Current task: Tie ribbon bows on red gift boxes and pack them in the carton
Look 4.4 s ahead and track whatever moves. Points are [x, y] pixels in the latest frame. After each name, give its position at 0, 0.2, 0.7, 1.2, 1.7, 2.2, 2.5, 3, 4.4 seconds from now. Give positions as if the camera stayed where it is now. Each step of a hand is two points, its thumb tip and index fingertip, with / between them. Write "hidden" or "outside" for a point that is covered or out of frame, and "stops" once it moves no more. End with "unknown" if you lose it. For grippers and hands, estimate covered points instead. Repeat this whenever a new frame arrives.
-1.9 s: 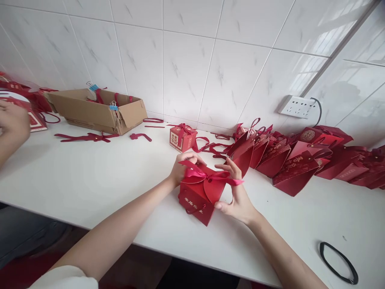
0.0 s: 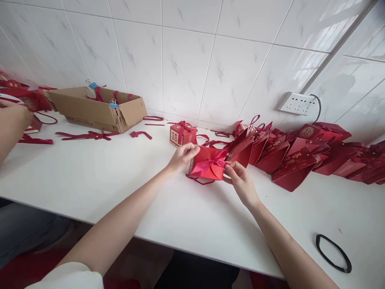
red gift box with gold emblem and ribbon: [208, 165] [208, 166] [210, 162] [209, 160] [202, 159] [200, 160] [201, 159] [201, 160] [188, 174]
left hand: [201, 147]/[191, 156] [202, 148]/[192, 156] [207, 162]/[199, 159] [205, 154]/[201, 146] [190, 145]/[187, 147] [183, 141]/[179, 145] [176, 137]/[173, 142] [162, 134]/[157, 139] [161, 129]/[166, 132]
right hand: [225, 163]/[223, 171] [225, 163]/[225, 172] [231, 161]/[230, 170] [230, 162]/[228, 171] [218, 172]/[221, 182] [220, 173]/[220, 181] [222, 170]/[227, 182] [223, 169]/[231, 180] [271, 177]/[264, 203]

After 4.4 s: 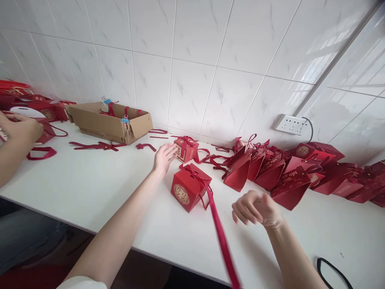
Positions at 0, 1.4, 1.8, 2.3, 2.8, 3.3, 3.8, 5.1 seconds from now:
red gift box with gold emblem and ribbon: [190, 187] [205, 194] [203, 194] [200, 198] [144, 240] [121, 244] [127, 184] [122, 223]
left hand: [166, 144]/[171, 146] [203, 178]/[189, 190] [195, 185]/[184, 180] [188, 178]/[180, 183] [120, 222]/[104, 232] [126, 213]/[111, 227] [117, 167]/[107, 176] [105, 205]/[104, 202]
right hand: [265, 194]/[261, 220] [221, 187]/[224, 195] [224, 187]/[227, 194] [221, 192]/[226, 200] [173, 207]/[183, 212] [153, 219]/[168, 229] [147, 167]/[147, 167] [111, 186]/[116, 195]

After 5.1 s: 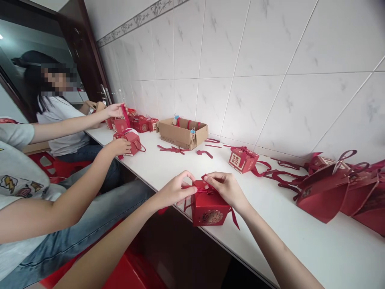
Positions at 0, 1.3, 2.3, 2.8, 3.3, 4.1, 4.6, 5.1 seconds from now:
left hand: [197, 189]/[194, 187] [205, 177]/[204, 178] [207, 184]/[209, 191] [207, 184]/[209, 189] [205, 183]/[208, 188] [199, 182]/[200, 191] [191, 186]/[191, 192] [197, 191]/[196, 187]
right hand: [203, 176]/[201, 184] [206, 181]/[205, 185] [211, 181]/[210, 182] [211, 189]/[212, 191] [212, 188]/[211, 191] [221, 186]/[214, 187] [228, 189]/[221, 192] [216, 176]/[212, 178]

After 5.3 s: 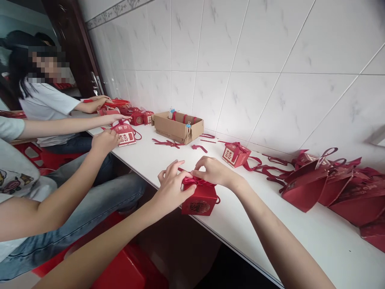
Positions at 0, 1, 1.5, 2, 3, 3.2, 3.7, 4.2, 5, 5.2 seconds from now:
red gift box with gold emblem and ribbon: [199, 197] [184, 195] [185, 194] [185, 194] [267, 175] [268, 174] [268, 177] [282, 184] [271, 185] [273, 185]
left hand: [191, 185]/[191, 182] [208, 242]/[217, 248] unknown
right hand: [194, 170]/[195, 175] [204, 169]/[206, 176] [205, 183]/[205, 166] [193, 206]/[204, 163] [253, 184]/[263, 174] [273, 182]/[273, 176] [259, 188]/[293, 168] [280, 201]/[303, 175] [284, 206]/[294, 173] [308, 197]/[298, 192]

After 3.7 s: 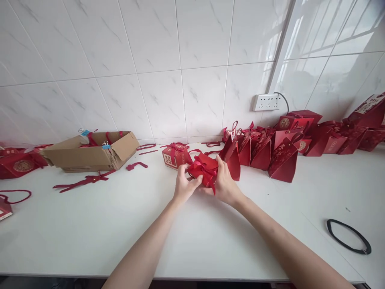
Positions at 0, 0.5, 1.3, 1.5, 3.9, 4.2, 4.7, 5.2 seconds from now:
red gift box with gold emblem and ribbon: [203, 171] [214, 172] [207, 178] [207, 178] [213, 178] stops
left hand: [200, 173]/[192, 168] [216, 195]/[210, 204] [210, 177]/[199, 162] [211, 178]/[199, 163] [207, 173]/[202, 177] [203, 171]/[200, 177] stops
right hand: [200, 186]/[216, 153] [218, 189]/[224, 156] [222, 193]/[217, 158] [231, 176]/[225, 174] [225, 172]/[231, 180] [224, 168]/[231, 179] [224, 167]/[231, 178] [225, 166]/[228, 175]

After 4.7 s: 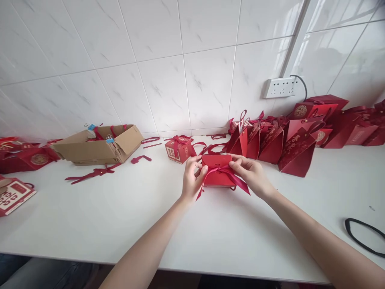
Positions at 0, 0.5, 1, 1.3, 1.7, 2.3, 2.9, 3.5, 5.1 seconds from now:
pinkish-red gift box with cream label and ribbon: [12, 196] [12, 196] [12, 196] [12, 196] [12, 196] [12, 196] [12, 196] [12, 196] [176, 178]
left hand: [208, 165]/[204, 173] [208, 165]/[204, 172] [206, 166]/[204, 172] [209, 170]/[205, 177] [206, 167]/[203, 173] [217, 171]/[207, 159] [216, 173]/[203, 154] [219, 177]/[206, 159] [177, 198]/[147, 166]
right hand: [229, 161]/[237, 173] [231, 160]/[233, 170] [232, 158]/[238, 170] [233, 169]/[233, 159] [228, 177]/[223, 181] [222, 188]/[217, 188] [230, 179]/[233, 172] [230, 168]/[231, 166] [224, 183]/[231, 151]

